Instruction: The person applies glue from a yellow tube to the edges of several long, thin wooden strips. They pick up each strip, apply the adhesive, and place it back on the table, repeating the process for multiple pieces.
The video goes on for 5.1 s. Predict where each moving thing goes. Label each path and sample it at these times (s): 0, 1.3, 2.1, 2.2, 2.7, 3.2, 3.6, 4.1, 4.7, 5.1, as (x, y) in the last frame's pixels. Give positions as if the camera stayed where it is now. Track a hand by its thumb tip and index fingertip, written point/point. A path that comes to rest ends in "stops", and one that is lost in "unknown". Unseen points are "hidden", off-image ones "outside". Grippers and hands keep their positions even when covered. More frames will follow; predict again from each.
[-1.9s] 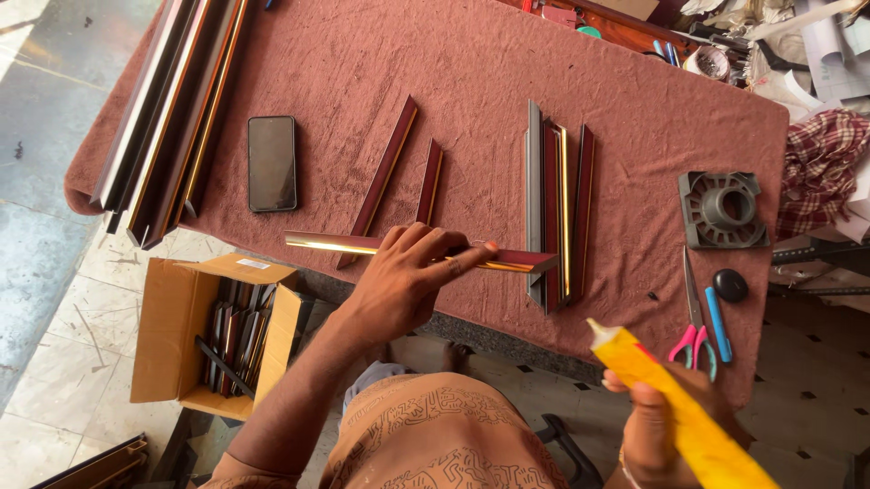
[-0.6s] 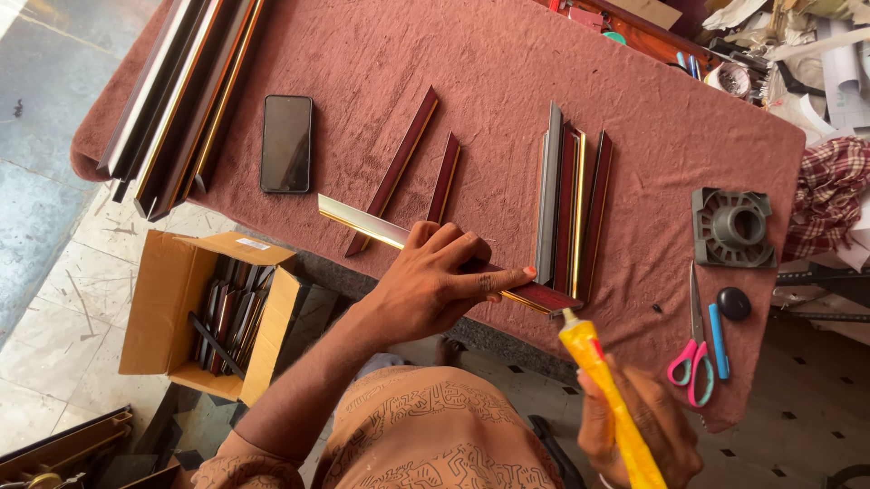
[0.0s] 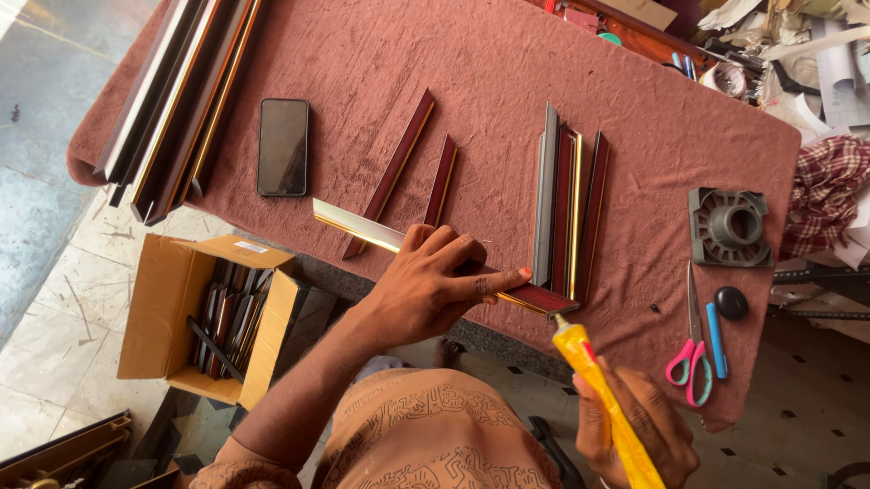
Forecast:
yellow glue tube: (606, 403) (715, 402) (787, 440) (797, 451) (800, 437) (662, 427) (562, 405) (546, 397) stops
maroon and gold frame strip: (443, 257) (471, 253) (463, 222) stops
maroon and gold frame strip: (545, 194) (545, 194) (552, 185) (593, 161) (551, 298) (547, 228) (549, 199) stops
left hand: (486, 293)/(530, 277) (503, 207)/(488, 164) (560, 224)/(543, 205) (545, 227)/(549, 213) (547, 308)/(568, 266) (537, 240)/(541, 201) (542, 208)/(548, 174) stops
right hand: (588, 378)/(598, 373) (687, 375)/(665, 364) (774, 423)/(752, 406) (788, 429)/(768, 412) (796, 430)/(768, 411) (633, 407)/(613, 394) (532, 365)/(553, 352) (522, 364)/(540, 348) stops

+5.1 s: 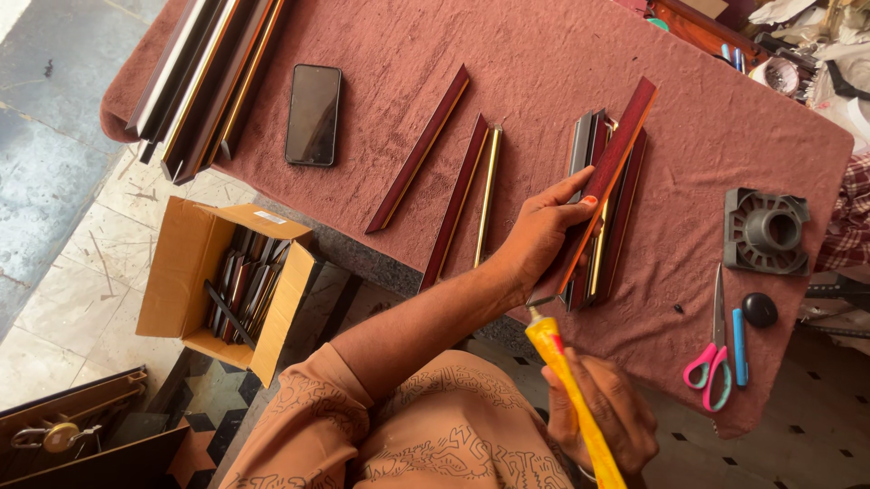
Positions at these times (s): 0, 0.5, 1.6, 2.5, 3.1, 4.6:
yellow glue tube: (575, 399) (582, 402) (606, 404) (836, 465) (690, 432) outside
maroon and gold frame strip: (593, 193) (592, 196) (584, 201) (532, 270) (716, 305) (605, 397)
left hand: (591, 204)/(595, 169) (591, 204)/(594, 169) (602, 209)/(600, 187) (527, 310)/(544, 251) (716, 360)/(736, 302) (700, 469)/(744, 449)
right hand: (551, 364)/(572, 350) (555, 363)/(576, 351) (575, 370)/(595, 358) (852, 464)/(815, 446) (682, 442)/(651, 431) outside

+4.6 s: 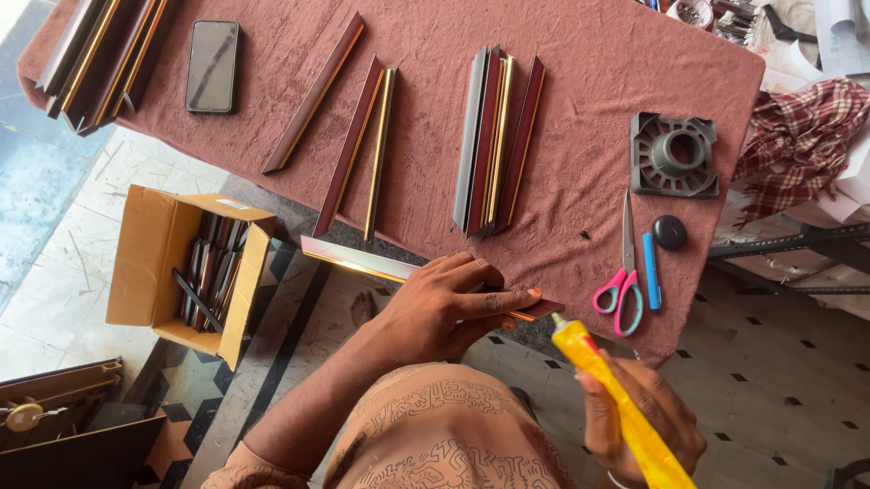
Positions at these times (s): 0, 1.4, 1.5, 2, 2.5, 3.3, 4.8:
yellow glue tube: (623, 405) (619, 406) (616, 406) (624, 404) (728, 388) (738, 398) (564, 405)
maroon and gold frame strip: (431, 278) (431, 282) (433, 283) (431, 284) (406, 248) (398, 190) (398, 190)
maroon and gold frame strip: (469, 140) (469, 140) (469, 140) (469, 140) (469, 140) (484, 135) (559, 191)
left hand: (509, 331)/(536, 297) (507, 338)/(535, 298) (508, 339)/(535, 299) (507, 333)/(534, 295) (438, 182)/(430, 184) (494, 153)/(473, 152) (565, 202)/(559, 159)
right hand: (583, 372)/(600, 367) (585, 376)/(597, 371) (589, 372)/(605, 363) (594, 364)/(610, 361) (715, 370)/(698, 361) (726, 386)/(709, 376) (537, 365)/(556, 353)

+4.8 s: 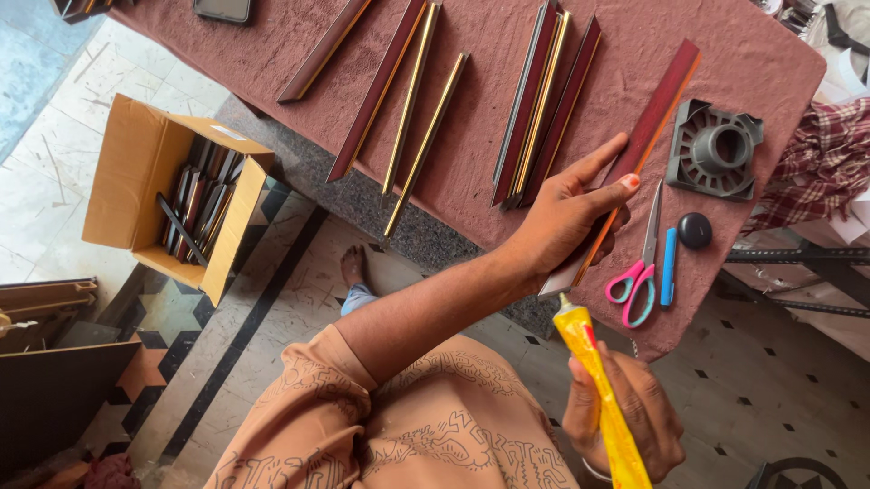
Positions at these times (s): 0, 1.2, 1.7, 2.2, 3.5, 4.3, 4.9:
yellow glue tube: (602, 397) (591, 399) (610, 398) (600, 401) (688, 417) (657, 397) (635, 399)
maroon and gold frame strip: (621, 170) (622, 174) (618, 176) (622, 176) (487, 236) (474, 239) (471, 243)
left hand: (633, 182)/(625, 135) (635, 184)/(628, 136) (633, 186)/(625, 136) (629, 181)/(627, 140) (540, 292)/(584, 245) (543, 313)/(591, 269) (544, 318)/(588, 271)
right hand: (575, 352)/(601, 342) (566, 363)/(593, 352) (587, 353)/(613, 347) (577, 371)/(602, 359) (658, 384)/(660, 367) (618, 365)/(636, 362) (604, 377)/(620, 370)

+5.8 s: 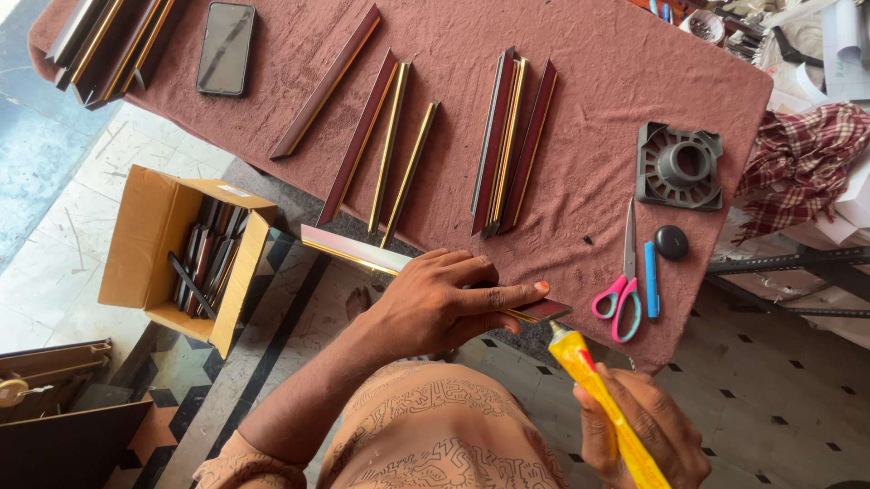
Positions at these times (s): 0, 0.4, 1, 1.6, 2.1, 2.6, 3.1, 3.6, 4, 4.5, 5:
yellow glue tube: (609, 407) (627, 405) (720, 400) (730, 394) (739, 416) (585, 413) (577, 414) (568, 416) (569, 415) (573, 415) (614, 416)
maroon and gold frame strip: (435, 274) (435, 276) (438, 181) (432, 179) stops
maroon and gold frame strip: (496, 143) (496, 143) (496, 143) (496, 143) (515, 153) (590, 216) (581, 214) (579, 215) stops
left hand: (512, 336)/(547, 289) (512, 336)/(546, 289) (471, 108)/(453, 115) (500, 146)/(483, 141) (519, 158)/(523, 164) (596, 224)/(590, 186) (594, 225)/(581, 177) (591, 226)/(577, 178) (593, 226)/(576, 178) (592, 226)/(574, 178) (586, 238)/(591, 211)
right hand: (586, 388)/(603, 368) (597, 380)/(603, 382) (696, 381)/(670, 374) (712, 379)/(679, 370) (713, 393)/(680, 386) (558, 377)/(582, 363) (557, 380)/(582, 366) (549, 390)/(571, 373) (545, 392)/(565, 375) (552, 394)/(570, 373) (586, 388)/(593, 372)

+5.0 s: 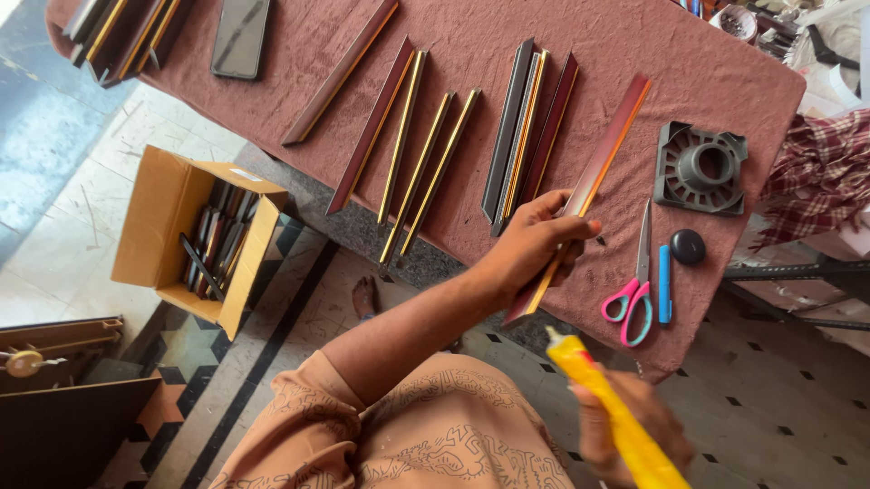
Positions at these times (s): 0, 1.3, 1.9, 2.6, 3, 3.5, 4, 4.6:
yellow glue tube: (614, 410) (667, 417) (667, 414) (657, 418) (662, 419) (672, 418) (709, 432) (778, 460)
maroon and gold frame strip: (579, 201) (490, 258) (480, 252) (476, 254) (473, 255) (471, 258) (491, 244) (598, 219)
left hand: (592, 228)/(600, 202) (543, 324)/(497, 273) (538, 328)/(493, 270) (537, 331)/(492, 274) (535, 332)/(491, 274) (533, 334)/(489, 276) (534, 259)/(512, 238) (626, 166)/(610, 170)
right hand: (587, 381)/(596, 365) (638, 391)/(663, 382) (631, 383)/(652, 376) (632, 389)/(648, 379) (629, 383)/(642, 386) (643, 383)/(656, 389) (668, 395)/(658, 384) (768, 452)/(741, 430)

